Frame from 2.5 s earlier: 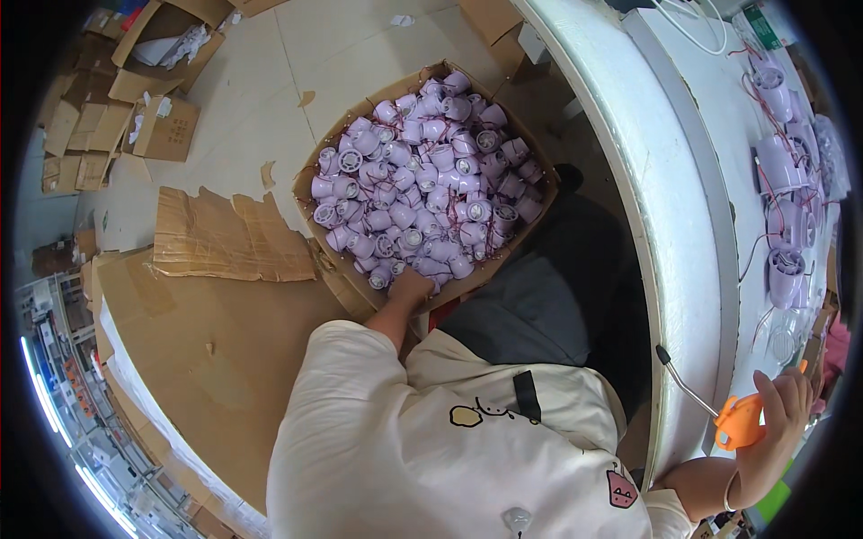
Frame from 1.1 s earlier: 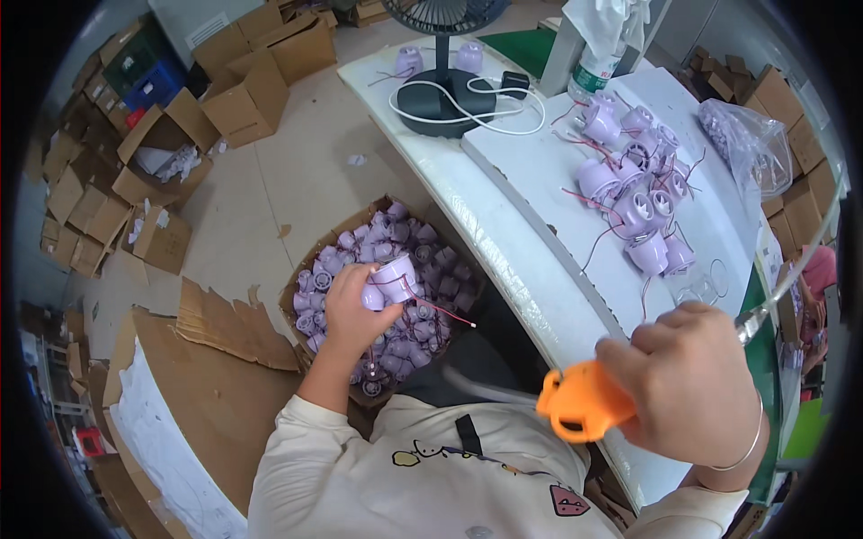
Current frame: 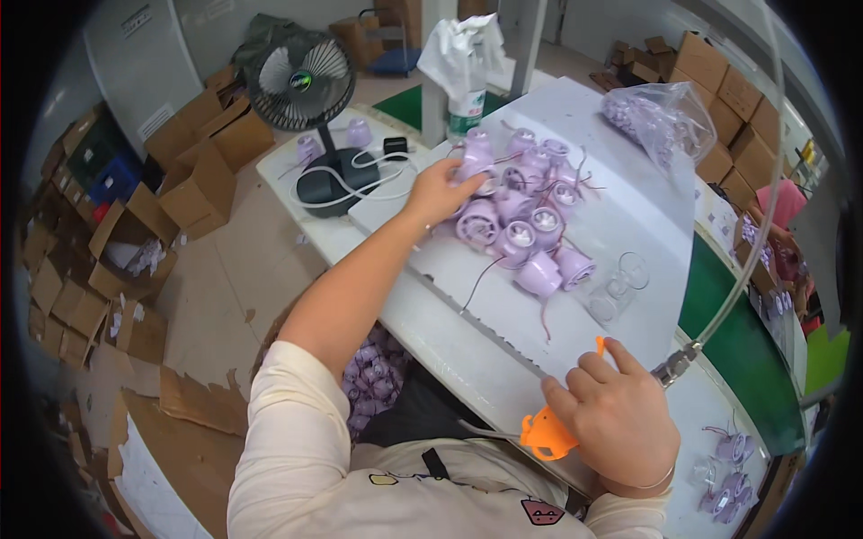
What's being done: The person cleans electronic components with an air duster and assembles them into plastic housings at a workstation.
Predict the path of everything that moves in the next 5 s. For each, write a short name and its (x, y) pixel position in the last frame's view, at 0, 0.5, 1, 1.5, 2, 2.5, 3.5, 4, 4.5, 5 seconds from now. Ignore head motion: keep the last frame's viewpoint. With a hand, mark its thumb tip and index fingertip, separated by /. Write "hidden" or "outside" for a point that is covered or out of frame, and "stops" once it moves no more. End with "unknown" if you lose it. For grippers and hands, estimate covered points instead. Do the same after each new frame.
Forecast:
orange air duster gun: (550, 431) (570, 413) (547, 400) (545, 399) (551, 403) (547, 398) (455, 405) (520, 390) (553, 414) (574, 396)
pair of purple wired housings: (473, 162) (461, 190) stops
pair of purple wired housings: hidden hidden hidden hidden hidden hidden (320, 327) (368, 320) (550, 174) (495, 189)
left hand: (482, 183)/(456, 166) (313, 299)/(310, 299) (401, 382)/(401, 367) (409, 389)/(400, 369) (414, 385)/(414, 366) (413, 380)/(406, 371) (282, 314)/(333, 305) (374, 339)/(365, 296) (552, 201)/(535, 153) (313, 295)/(311, 295)
right hand: (573, 407)/(566, 384) (587, 405)/(573, 372) (556, 396)/(553, 357) (553, 390)/(556, 358) (564, 399)/(556, 361) (562, 392)/(553, 356) (476, 382)/(488, 367) (558, 382)/(555, 368) (584, 399)/(568, 378) (595, 388)/(580, 359)

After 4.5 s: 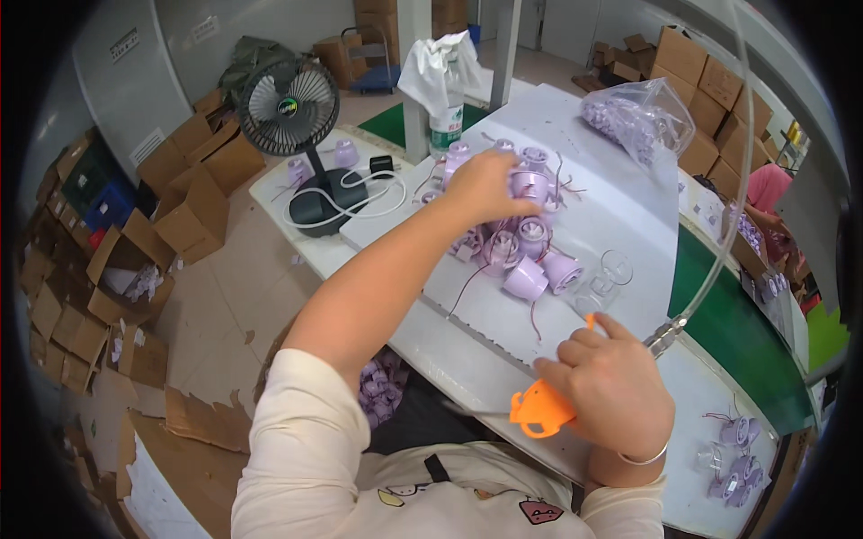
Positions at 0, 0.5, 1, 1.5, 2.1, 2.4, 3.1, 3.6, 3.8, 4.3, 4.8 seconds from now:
orange air duster gun: (543, 407) (563, 390) (561, 387) (556, 373) (555, 374) (559, 373) (407, 345) (428, 382) (485, 396) (540, 409) (570, 399)
pair of purple wired housings: (529, 182) (473, 207) stops
pair of purple wired housings: hidden hidden hidden hidden hidden hidden (338, 334) (333, 338) (348, 317) (427, 190) (431, 200)
left hand: (532, 207)/(512, 164) (311, 312)/(309, 313) (404, 354)/(393, 346) (375, 352)/(373, 361) (400, 346)/(388, 352) (402, 352)/(388, 353) (349, 348)/(321, 318) (309, 332)/(343, 317) (321, 310)/(347, 293) (439, 202)/(419, 177) (311, 312)/(310, 310)
right hand: (572, 391)/(555, 372) (583, 380)/(566, 354) (573, 382)/(563, 343) (570, 363)/(551, 328) (573, 359)/(550, 327) (574, 361)/(550, 328) (441, 348)/(447, 338) (454, 381)/(477, 364) (511, 389)/(524, 376) (566, 386)/(558, 372) (583, 391)/(569, 356)

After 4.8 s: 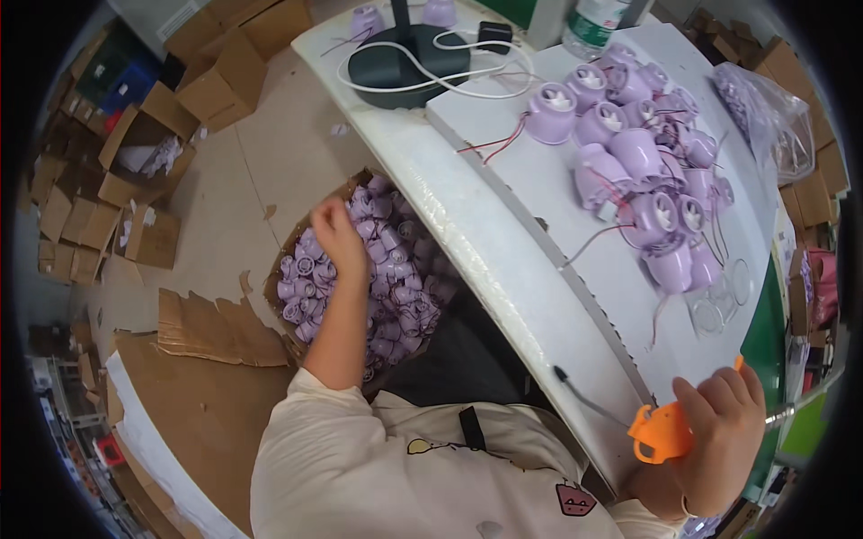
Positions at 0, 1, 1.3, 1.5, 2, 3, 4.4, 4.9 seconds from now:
orange air duster gun: (662, 433) (670, 407) (670, 406) (669, 407) (670, 403) (674, 402) (498, 343) (575, 439)
left hand: (344, 209)/(343, 206) (385, 292)/(379, 275) (360, 283)/(355, 267) (373, 290)/(360, 266) (370, 285)/(359, 269) (371, 357)/(359, 352) (377, 284)/(360, 239) (390, 299)/(362, 248)
right hand: (674, 425)/(682, 385) (683, 393)/(677, 347) (680, 395)/(677, 344) (678, 398)/(678, 345) (681, 389)/(676, 342) (691, 387)/(677, 340) (566, 370)/(574, 342) (600, 453)/(652, 434)

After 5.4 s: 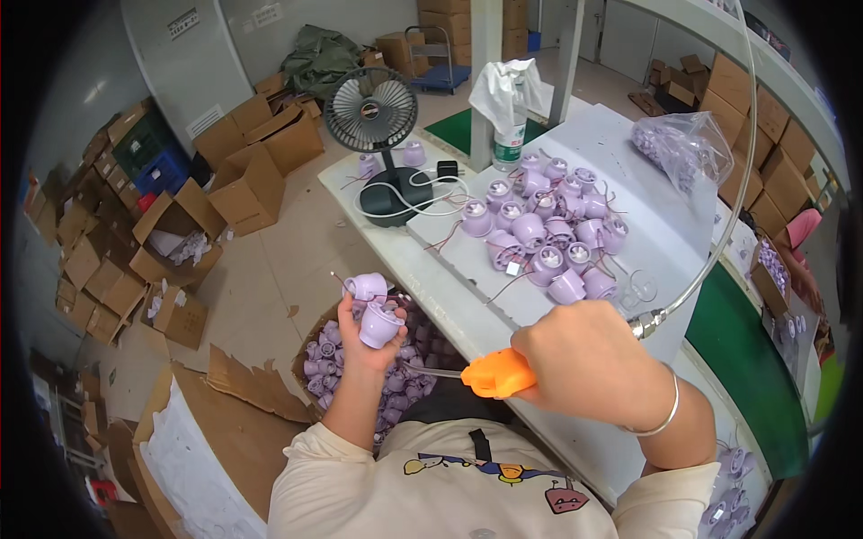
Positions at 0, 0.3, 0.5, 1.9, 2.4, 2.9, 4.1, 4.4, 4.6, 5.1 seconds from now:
orange air duster gun: (499, 373) (567, 344) (601, 374) (625, 377) (633, 380) (621, 397) (549, 373) (596, 383) (598, 394) (624, 394)
pair of purple wired housings: (374, 309) (422, 297) (489, 200) hidden hidden (507, 188) (507, 188) (507, 188) hidden hidden
pair of purple wired housings: hidden hidden hidden hidden (418, 401) (403, 378) (433, 320) (511, 241) (547, 188) (531, 203)
left hand: (345, 292)/(381, 292) (406, 282)/(422, 275) (506, 217)/(488, 198) (407, 393)/(393, 385) (424, 409)/(412, 393) (409, 388)/(397, 369) (420, 311)/(427, 284) (513, 242)/(502, 206) (555, 198)/(536, 171) (345, 298)/(346, 298)
right hand: (530, 369)/(549, 360) (581, 359)/(597, 340) (624, 369)/(622, 344) (640, 366)/(633, 343) (643, 367)/(636, 345) (638, 389)/(631, 364) (577, 375)/(590, 370) (616, 385)/(623, 372) (623, 393)/(626, 382) (654, 390)/(648, 381)

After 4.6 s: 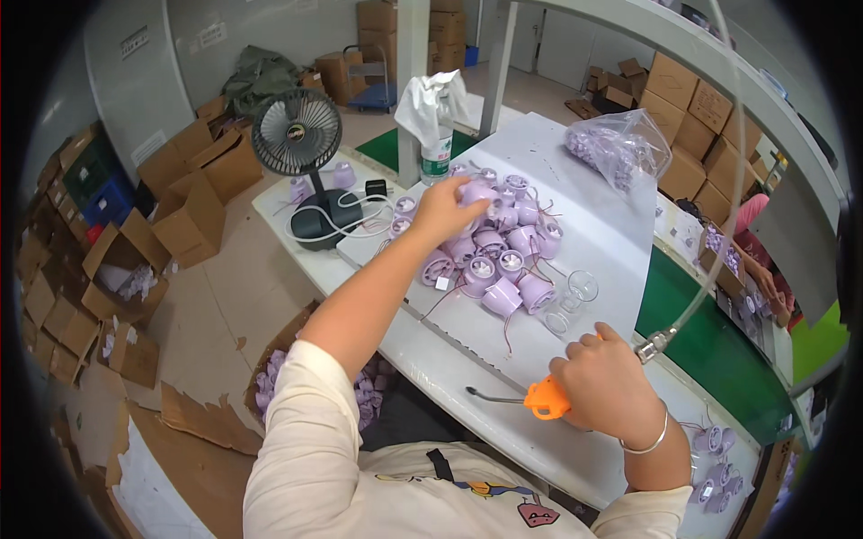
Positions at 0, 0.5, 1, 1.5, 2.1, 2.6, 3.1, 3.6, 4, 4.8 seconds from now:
orange air duster gun: (547, 398) (576, 394) (587, 382) (601, 377) (610, 383) (389, 379) (496, 405) (534, 376) (572, 374) (544, 403)
pair of purple wired housings: (476, 197) (461, 213) (461, 213) (461, 213) (461, 213) (461, 213) (461, 213) (461, 213) hidden hidden
pair of purple wired housings: hidden hidden hidden hidden (347, 398) (340, 357) (362, 369) (393, 338) (504, 228) hidden
left hand: (485, 206)/(465, 181) (287, 323)/(288, 324) (334, 418)/(317, 409) (343, 409)/(336, 392) (351, 408)/(339, 394) (342, 372)/(327, 347) (333, 354)/(357, 342) (369, 320)/(385, 306) (508, 252)/(499, 211) (316, 347)/(302, 354)
right hand: (574, 394)/(576, 383) (607, 387)/(600, 379) (592, 369)/(596, 358) (614, 365)/(596, 353) (622, 385)/(615, 363) (424, 371)/(431, 364) (517, 393)/(526, 388) (557, 371)/(561, 362) (585, 365)/(582, 352) (548, 395)/(534, 378)

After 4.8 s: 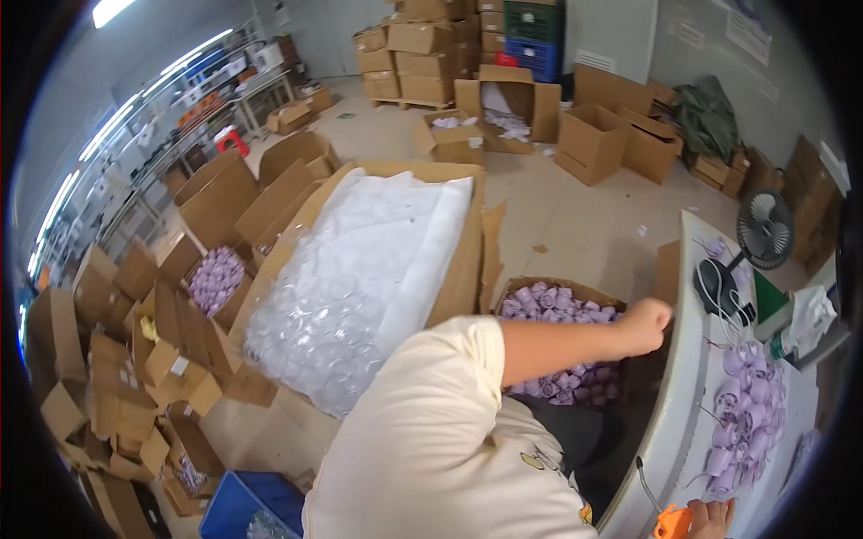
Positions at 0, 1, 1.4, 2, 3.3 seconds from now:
orange air duster gun: (673, 523) (679, 523) (681, 522) (683, 531) (682, 484)
bunch of clear plastic covers: hidden (343, 293) (338, 297) (393, 238) (636, 361)
left hand: (654, 340)/(648, 331) (339, 323)/(349, 286) (333, 319)/(341, 304) (374, 243)/(393, 237) (627, 353)/(633, 354)
right hand: (679, 522)/(694, 504) (678, 527)/(696, 503) (675, 528)/(699, 500) (683, 527)/(707, 504) (683, 500)/(696, 504)

